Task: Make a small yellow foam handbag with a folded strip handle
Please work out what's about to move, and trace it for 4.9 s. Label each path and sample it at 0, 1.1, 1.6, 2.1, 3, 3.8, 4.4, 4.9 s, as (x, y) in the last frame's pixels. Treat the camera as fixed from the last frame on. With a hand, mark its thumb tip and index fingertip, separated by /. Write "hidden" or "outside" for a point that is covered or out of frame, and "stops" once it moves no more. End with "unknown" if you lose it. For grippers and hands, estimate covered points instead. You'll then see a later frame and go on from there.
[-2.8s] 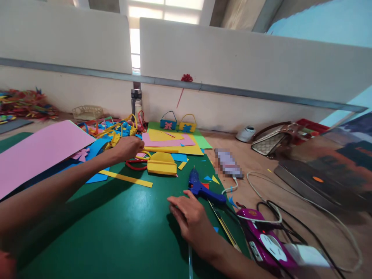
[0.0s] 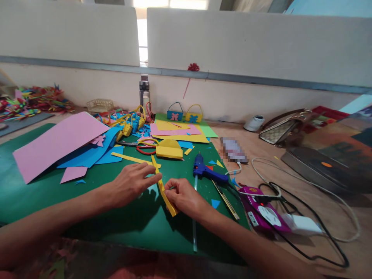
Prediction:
long folded yellow foam strip: (161, 186) (148, 197) (142, 197) (142, 195) (140, 197) (141, 199) stops
blue hot glue gun: (203, 169) (203, 169) (201, 169) (214, 158) (188, 169) (183, 171) stops
left hand: (147, 177)/(160, 177) (145, 181)/(146, 187) (143, 192)/(140, 193) (143, 187)/(143, 191) (143, 189)/(142, 192) (143, 190)/(145, 194) (146, 189)/(148, 191) (146, 187)/(148, 190)
right hand: (166, 192)/(166, 195) (159, 200)/(158, 204) (215, 176)/(208, 171) (207, 168)/(209, 168) (186, 182)/(188, 181) stops

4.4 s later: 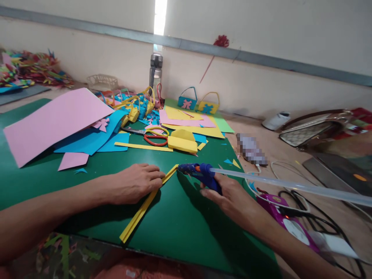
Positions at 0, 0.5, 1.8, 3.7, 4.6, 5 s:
long folded yellow foam strip: (151, 197) (151, 198) (153, 199) (157, 200) stops
blue hot glue gun: (202, 174) (202, 172) (195, 183) (208, 170) (211, 175) (212, 175)
left hand: (156, 187)/(158, 189) (156, 186)/(158, 188) (155, 187)/(157, 190) (161, 185)/(173, 179) (169, 188)/(176, 178) (169, 184)/(181, 170)
right hand: (203, 187)/(204, 188) (202, 184)/(206, 187) (196, 198)/(202, 201) (201, 178)/(200, 175) (203, 181)/(201, 163) (204, 182)/(202, 162)

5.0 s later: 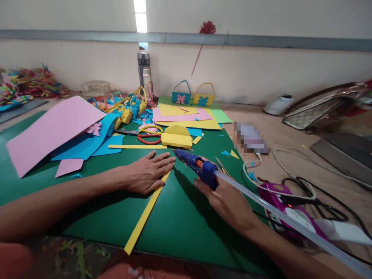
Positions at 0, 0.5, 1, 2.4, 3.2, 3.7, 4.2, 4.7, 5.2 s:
long folded yellow foam strip: (154, 198) (155, 194) (153, 195) (153, 198) (155, 195) (158, 193) (158, 187) stops
blue hot glue gun: (201, 167) (208, 167) (197, 212) (186, 198) (184, 191) (185, 195) (186, 189) (186, 183) (187, 179)
left hand: (164, 182)/(175, 166) (162, 174)/(174, 164) (162, 173)/(172, 164) (164, 176)/(168, 171) (165, 166)/(166, 163) (168, 161)/(173, 161) (170, 157)/(173, 160) (170, 160)/(170, 163) (170, 163)/(170, 165)
right hand: (194, 176)/(193, 156) (199, 180)/(201, 176) (198, 228)/(194, 228) (187, 218)/(188, 213) (185, 207)/(185, 203) (187, 211)/(185, 201) (186, 204)/(186, 194) (187, 197)/(186, 192) (189, 194)/(193, 194)

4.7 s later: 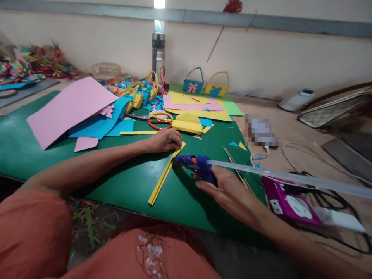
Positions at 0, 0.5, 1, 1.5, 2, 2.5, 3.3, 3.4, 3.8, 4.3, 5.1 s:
blue hot glue gun: (197, 165) (199, 161) (192, 173) (185, 190) (180, 201) (192, 175) (229, 143) (225, 144) (216, 151) (221, 155) (221, 155)
left hand: (180, 146)/(179, 149) (180, 149)/(180, 151) (180, 149)/(180, 150) (179, 149)/(180, 150) (179, 149)/(179, 151) (179, 148)/(179, 150) (177, 155)/(181, 153) (176, 158)/(181, 152) (170, 166)/(181, 153) (170, 158)/(182, 152) (164, 153)/(181, 152)
right hand: (196, 178)/(195, 174) (199, 176)/(202, 176) (195, 189)/(197, 189) (191, 208)/(198, 214) (187, 223)/(184, 224) (194, 192)/(200, 194) (245, 148)/(238, 137) (240, 149)/(235, 138) (237, 155)/(222, 144) (203, 168)/(185, 159) (177, 170)/(164, 164)

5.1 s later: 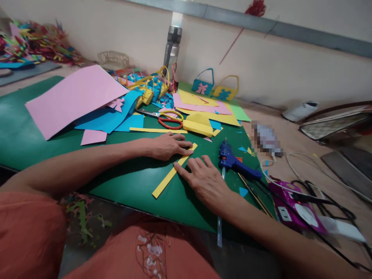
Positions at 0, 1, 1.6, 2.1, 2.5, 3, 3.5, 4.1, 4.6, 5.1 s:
long folded yellow foam strip: (174, 170) (175, 169) (173, 173) (180, 168) (174, 170) (174, 169) (191, 156) (191, 162) (193, 158) (193, 158)
right hand: (190, 173)/(175, 165) (170, 212)/(154, 200) (197, 163)/(190, 155) (199, 158)/(192, 150) (201, 151)/(196, 148) (201, 148)/(197, 146) (205, 156)/(200, 148) (202, 163)/(195, 154) (201, 127)/(201, 120) unknown

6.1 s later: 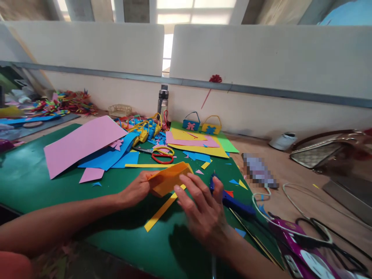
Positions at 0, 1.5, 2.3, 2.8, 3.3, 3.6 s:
yellow foam handbag body: (170, 179) (165, 187) (169, 191) (178, 183) (174, 184) (174, 184)
left hand: (166, 175)/(174, 178) (163, 179)/(167, 166) (161, 174)/(166, 189) (154, 187)/(178, 183) (154, 197)/(182, 185) (156, 193)/(182, 185)
right hand: (185, 198)/(175, 190) (188, 190)/(182, 173) (183, 190)/(185, 201) (187, 184)/(182, 185) (181, 190)/(180, 191) (180, 192)/(179, 191)

